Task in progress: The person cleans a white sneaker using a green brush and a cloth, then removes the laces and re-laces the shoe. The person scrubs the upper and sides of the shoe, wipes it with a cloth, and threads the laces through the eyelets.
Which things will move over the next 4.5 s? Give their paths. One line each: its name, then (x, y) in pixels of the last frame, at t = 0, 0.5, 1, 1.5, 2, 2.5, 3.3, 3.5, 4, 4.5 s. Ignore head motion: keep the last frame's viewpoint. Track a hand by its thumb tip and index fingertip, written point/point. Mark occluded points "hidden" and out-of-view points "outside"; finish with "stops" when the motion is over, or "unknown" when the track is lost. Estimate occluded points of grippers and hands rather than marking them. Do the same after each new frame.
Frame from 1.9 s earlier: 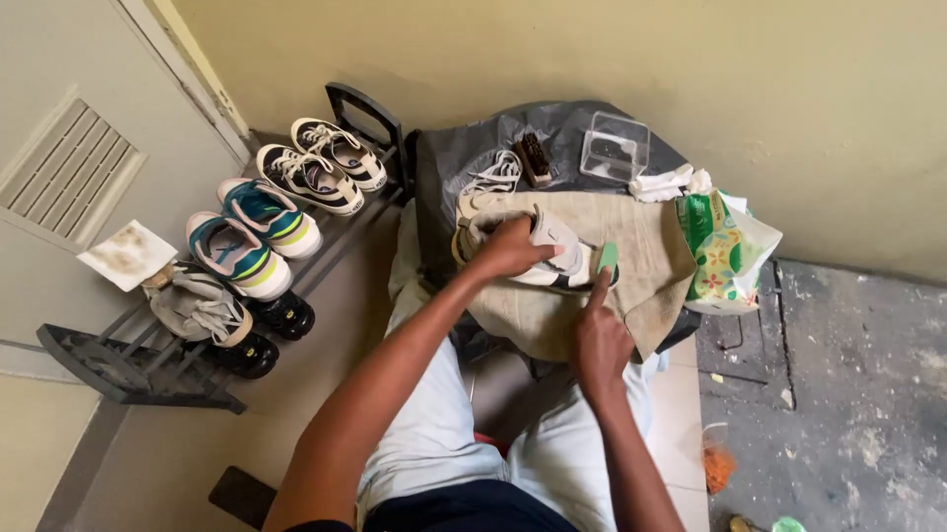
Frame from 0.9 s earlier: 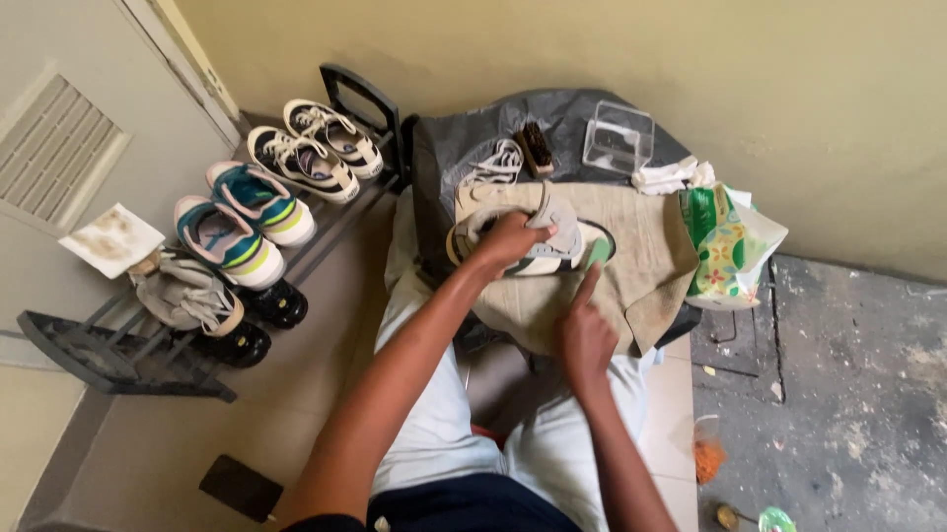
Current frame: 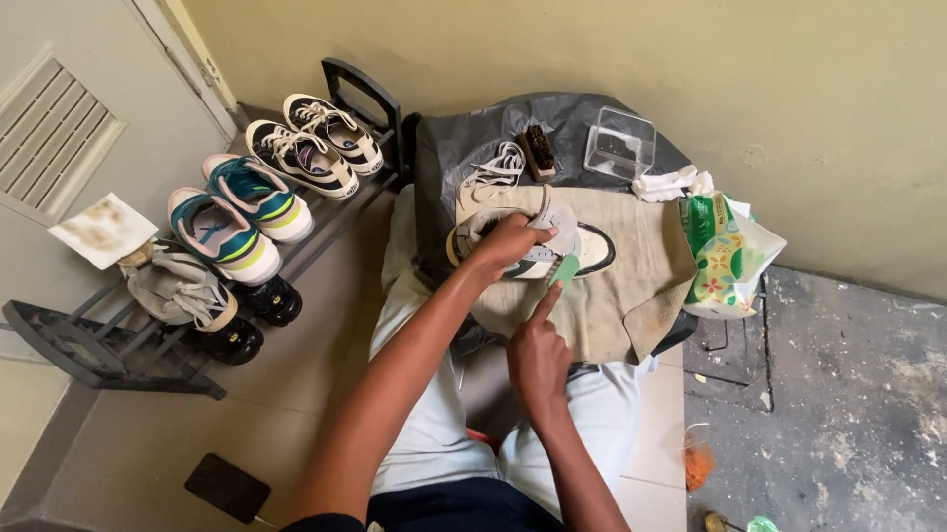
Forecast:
green scrubbing brush: (562, 278) (564, 274) (589, 265) (615, 264) (607, 258) (591, 248) (547, 271) (578, 257) (571, 265) (566, 268)
right hand: (513, 339)/(559, 291) (536, 329)/(559, 283) (568, 315)/(586, 272) (590, 309)/(614, 270) (581, 305)/(604, 265) (567, 295)/(594, 254) (526, 332)/(546, 279) (556, 308)/(581, 263) (550, 319)/(573, 273) (546, 326)/(571, 280)

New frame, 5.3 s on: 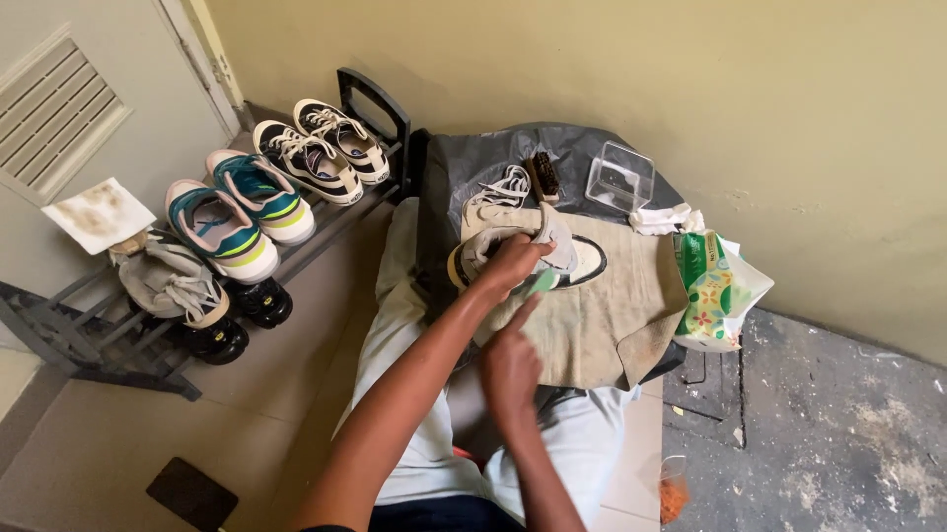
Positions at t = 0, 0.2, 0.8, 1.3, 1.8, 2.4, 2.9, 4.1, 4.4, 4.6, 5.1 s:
green scrubbing brush: (540, 288) (553, 289) (578, 275) (591, 272) (594, 281) (597, 274) (581, 267) (579, 262) (573, 278) (574, 273) (572, 285)
left hand: (554, 246)/(539, 248) (554, 248)/(542, 260) (558, 247)/(544, 254) (560, 257)/(548, 263) (558, 250)/(539, 244) (564, 255)/(540, 241) (561, 259)/(538, 245) (558, 249)/(541, 259) (558, 248)/(543, 266) (558, 249)/(542, 265) (562, 248)/(544, 275)
right hand: (507, 346)/(536, 300) (521, 345)/(551, 302) (553, 325)/(566, 304) (574, 323)/(588, 279) (582, 331)/(594, 285) (583, 323)/(596, 283) (575, 315)/(584, 274) (564, 304)/(576, 267) (559, 327)/(570, 284) (562, 320)/(572, 280) (559, 337)/(570, 292)

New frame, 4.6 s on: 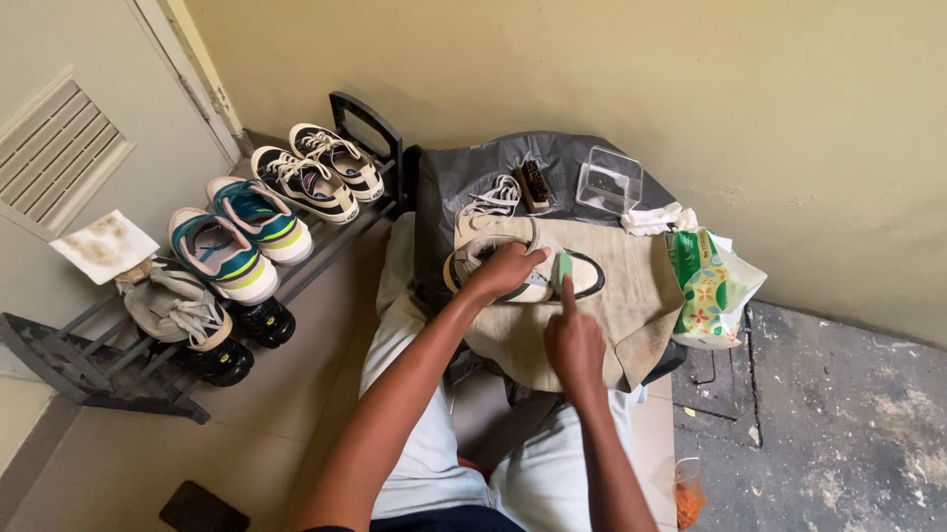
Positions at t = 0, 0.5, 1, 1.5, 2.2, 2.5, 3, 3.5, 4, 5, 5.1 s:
white, grey and black unlaced sneaker: (524, 270) (525, 270) (524, 269) (523, 270) (524, 269) (522, 270) (523, 267) (524, 271) (532, 263) (547, 291) (546, 295)
green scrubbing brush: (564, 275) (561, 286) (555, 290) (556, 283) (556, 278) (550, 238) (542, 224) (625, 279) (630, 280) (645, 286) (645, 286)
left hand: (546, 251)/(534, 269) (550, 251)/(535, 279) (545, 246)/(535, 275) (545, 248)/(538, 274) (540, 216)/(538, 267) (531, 216)/(536, 263) (533, 208)/(543, 260) (544, 226)/(535, 273) (517, 251)/(517, 260) (534, 284)/(525, 253) (535, 288)/(520, 256)
right hand: (555, 322)/(563, 281) (552, 339)/(560, 293) (547, 346)/(555, 300) (547, 337)/(555, 291) (546, 328)/(553, 283) (545, 282)/(546, 245) (542, 269)/(542, 232) (614, 316)/(624, 282) (610, 309)/(626, 286) (572, 296)/(585, 292) (574, 300)/(587, 291)

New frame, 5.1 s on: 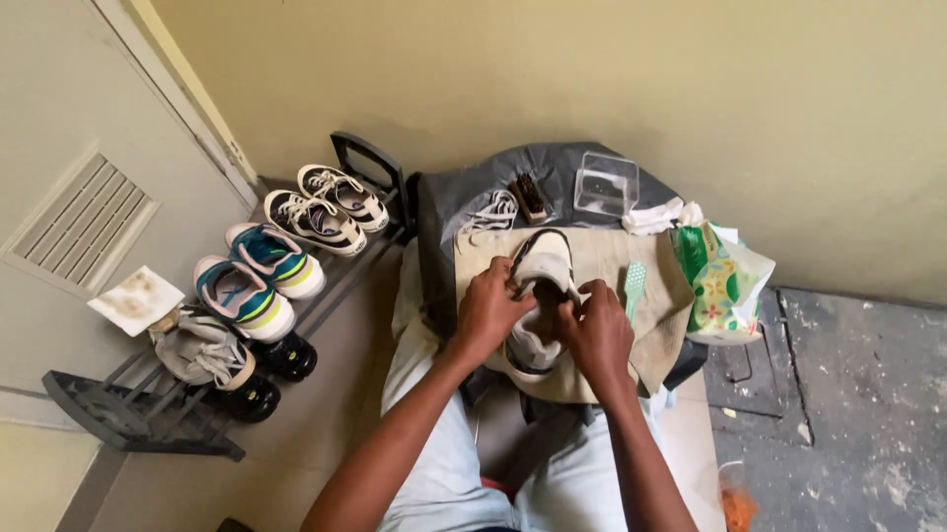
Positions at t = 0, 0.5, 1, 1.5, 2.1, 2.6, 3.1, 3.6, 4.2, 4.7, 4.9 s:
green scrubbing brush: (633, 291) (633, 291) (633, 291) (633, 291) (633, 291) (633, 291) (634, 284) (663, 240) (641, 220) stops
white shoelace: (493, 211) (493, 211) (493, 211) (493, 211) (493, 211) (493, 211) (493, 211) (493, 211) (493, 211) (504, 191) (496, 186)
left hand: (528, 298)/(511, 268) (518, 291)/(529, 262) (515, 286)/(538, 271) (523, 288)/(540, 272) (525, 294)/(542, 296) (530, 307)/(531, 305) (468, 284)/(477, 275) (461, 263)/(463, 256) (466, 249)/(462, 235) (478, 203)/(498, 194) (462, 201)/(476, 170)
right hand: (571, 305)/(584, 295) (586, 301)/(569, 272) (591, 297)/(564, 285) (593, 296)/(570, 277) (592, 308)/(553, 284) (574, 317)/(551, 294) (625, 298)/(645, 292) (664, 267)/(663, 261) (626, 242)/(621, 242) (564, 297)/(580, 271) (560, 301)/(578, 278)

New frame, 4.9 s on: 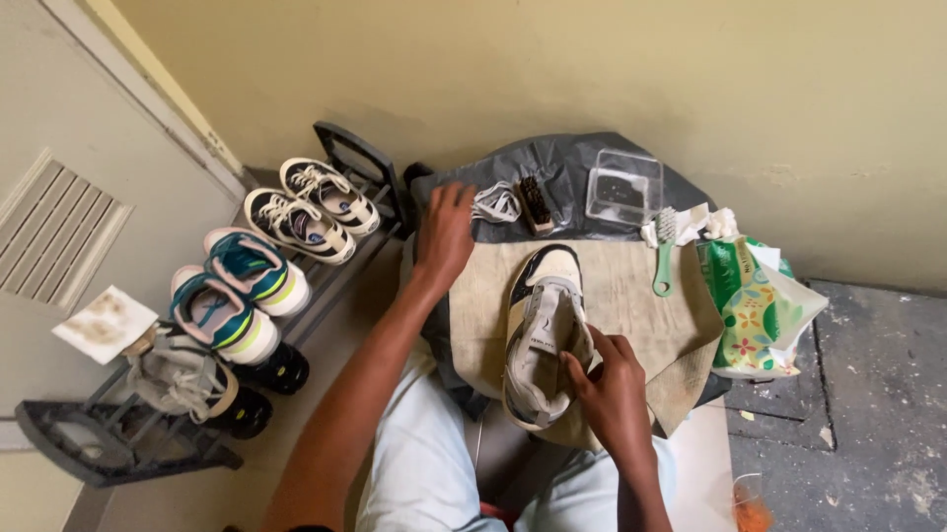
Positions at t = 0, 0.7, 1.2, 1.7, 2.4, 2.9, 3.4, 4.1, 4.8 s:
white, grey and black unlaced sneaker: (546, 337) (565, 348) (567, 346) (559, 343) (567, 349) (568, 353) (568, 352) (561, 353) (557, 351)
green scrubbing brush: (664, 251) (664, 251) (664, 251) (664, 251) (671, 239) (661, 227) stops
beige cloth: (601, 312) (609, 312) (622, 313) (622, 314) (633, 339) (628, 345) (623, 341) (613, 369) (604, 370)
left hand: (455, 222)/(471, 186) (470, 266)/(467, 265) (562, 280)/(557, 282) (563, 267)/(554, 275) (574, 325)/(578, 297) (562, 365)/(563, 290) (557, 350)/(556, 283) (566, 344)/(566, 271) (552, 331)/(550, 276)
right hand: (566, 356)/(587, 324) (600, 360)/(605, 331) (598, 354)/(598, 330) (601, 361)/(596, 325) (660, 273)/(681, 263) (690, 284)/(708, 272) (707, 299)/(704, 296) (574, 281)/(571, 307) (600, 301)/(596, 327)

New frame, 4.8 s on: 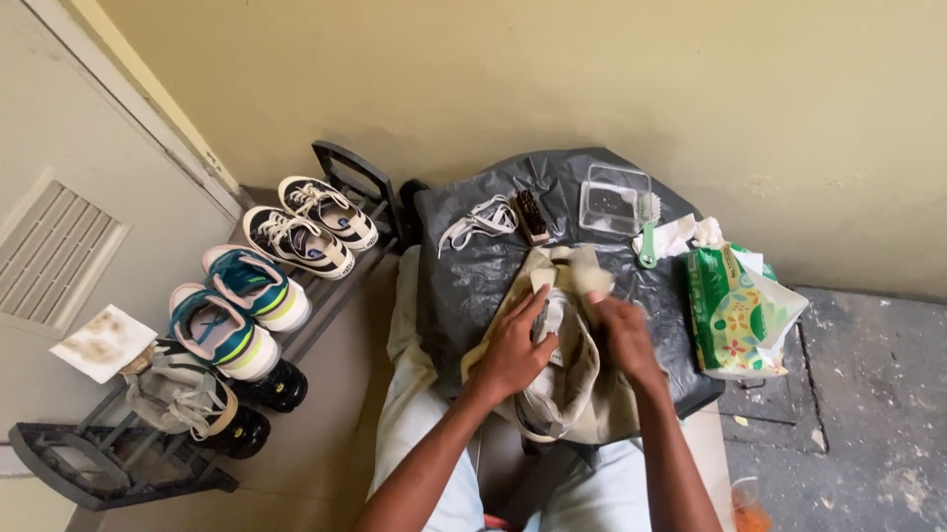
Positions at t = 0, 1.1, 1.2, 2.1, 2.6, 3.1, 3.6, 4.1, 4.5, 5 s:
beige cloth: (601, 369) (602, 365) (599, 355) (605, 355) (597, 340) (601, 348) (601, 345) (601, 353) stops
left hand: (550, 332)/(547, 279) (559, 361)/(533, 307) (572, 371)/(543, 313) (528, 282)/(490, 267) (481, 239)/(479, 226) (458, 307)/(456, 299) (462, 386)/(442, 375) (477, 404)/(468, 401) (466, 404)/(461, 404) (443, 405)/(443, 397)
right hand: (594, 304)/(591, 329) (601, 352)/(592, 369) (590, 349)/(573, 366) (677, 296)/(675, 297) (699, 263)/(701, 251) (655, 394)/(667, 371) (647, 405)/(665, 398) (652, 414)/(659, 413) (632, 398)/(640, 397) (754, 449)/(757, 455)

